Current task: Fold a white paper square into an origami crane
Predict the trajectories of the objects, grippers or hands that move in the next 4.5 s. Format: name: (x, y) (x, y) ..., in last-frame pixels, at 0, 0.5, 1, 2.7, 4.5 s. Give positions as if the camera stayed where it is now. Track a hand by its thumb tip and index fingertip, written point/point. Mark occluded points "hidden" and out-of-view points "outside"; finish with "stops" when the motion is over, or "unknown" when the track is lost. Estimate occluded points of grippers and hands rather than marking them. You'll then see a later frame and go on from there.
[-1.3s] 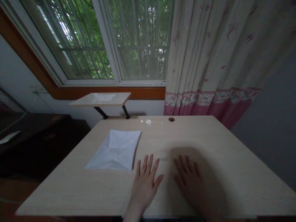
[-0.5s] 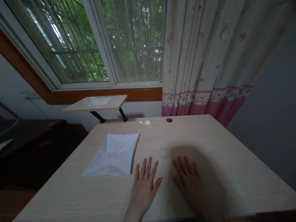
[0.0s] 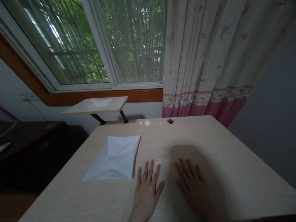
white paper square: (116, 158) (116, 158) (116, 158) (134, 152) (166, 147)
left hand: (161, 181)/(161, 165) (161, 181)/(159, 164) (134, 164)/(139, 155) (115, 148)/(121, 145) (150, 144)/(152, 135)

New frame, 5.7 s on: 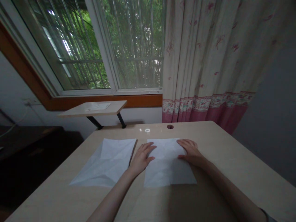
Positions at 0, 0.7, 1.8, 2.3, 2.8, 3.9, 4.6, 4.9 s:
white paper square: (166, 162) (167, 162) (167, 162) (168, 165) (168, 168) (164, 168) (164, 168) (165, 165)
white paper square: (108, 163) (108, 163) (108, 163) (108, 163) (108, 163) (104, 164) (105, 156) (104, 156)
left hand: (154, 157)/(156, 147) (151, 154)/(149, 141) (150, 151)/(141, 137) (142, 148)/(148, 142) (159, 159)/(161, 160) (134, 150)/(136, 143) (136, 150)/(139, 143) (161, 162)/(163, 155)
right hand: (178, 155)/(176, 142) (177, 155)/(179, 136) (182, 148)/(187, 135) (194, 140)/(182, 145) (174, 154)/(172, 156) (173, 162)/(168, 158) (172, 166)/(168, 159) (171, 165)/(166, 157)

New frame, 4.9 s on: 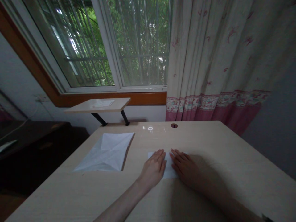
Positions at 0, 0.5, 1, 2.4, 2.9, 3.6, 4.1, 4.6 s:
left hand: (164, 161)/(167, 154) (167, 165)/(170, 154) (167, 164)/(166, 152) (161, 177)/(165, 157) (161, 167)/(163, 165) (156, 161)/(163, 159) (152, 159)/(157, 157) (153, 155)/(158, 149)
right hand: (175, 165)/(170, 156) (174, 165)/(170, 153) (173, 165)/(170, 152) (173, 164)/(171, 152) (174, 166)/(170, 155) (180, 163)/(170, 159) (183, 159)/(175, 155) (180, 155)/(174, 148)

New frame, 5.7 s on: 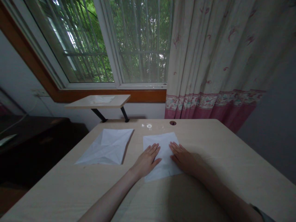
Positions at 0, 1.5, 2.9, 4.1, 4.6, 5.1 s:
white paper square: (163, 155) (165, 155) (161, 155) (158, 163) (157, 164) (157, 166)
left hand: (161, 160)/(162, 148) (162, 165)/(164, 152) (163, 166)/(163, 153) (151, 146)/(153, 139) (143, 141)/(145, 135) (147, 145)/(150, 138)
right hand: (173, 156)/(169, 147) (183, 145)/(179, 144) (178, 150)/(172, 143) (171, 163)/(170, 144) (168, 170)/(162, 153) (167, 172)/(160, 159)

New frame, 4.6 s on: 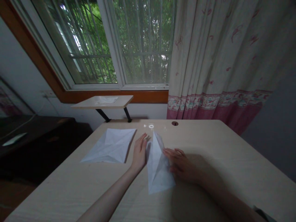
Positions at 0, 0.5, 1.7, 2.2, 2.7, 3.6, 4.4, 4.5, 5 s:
left hand: (145, 141)/(147, 135) (150, 145)/(152, 138) (161, 160)/(166, 152) (161, 157)/(163, 150) (161, 157)/(161, 149) (161, 156)/(161, 149) (165, 170)/(166, 153) stops
right hand: (170, 170)/(164, 153) (169, 172)/(162, 159) (174, 158)/(170, 158) (175, 161)/(175, 164) (172, 170)/(174, 171) (172, 176)/(175, 176) (174, 164)/(177, 171) (174, 165)/(177, 171) (176, 161)/(177, 166)

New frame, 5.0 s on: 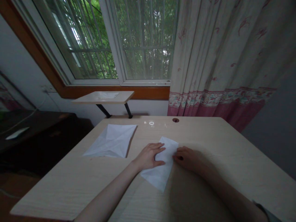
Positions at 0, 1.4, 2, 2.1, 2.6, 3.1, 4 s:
white paper square: (161, 162) (161, 162) (160, 155) (159, 155) (163, 154) (164, 153) (166, 152)
left hand: (165, 165)/(167, 150) (164, 157)/(166, 149) (156, 146)/(158, 142) (155, 146)/(157, 142) (153, 146)/(157, 141) (153, 145)/(156, 141) (150, 144)/(149, 134)
right hand: (176, 156)/(177, 161) (180, 144)/(182, 149) (174, 155)/(169, 155) (172, 160)/(166, 157) (169, 169)/(164, 156) (170, 174)/(165, 156) (180, 146)/(178, 144)

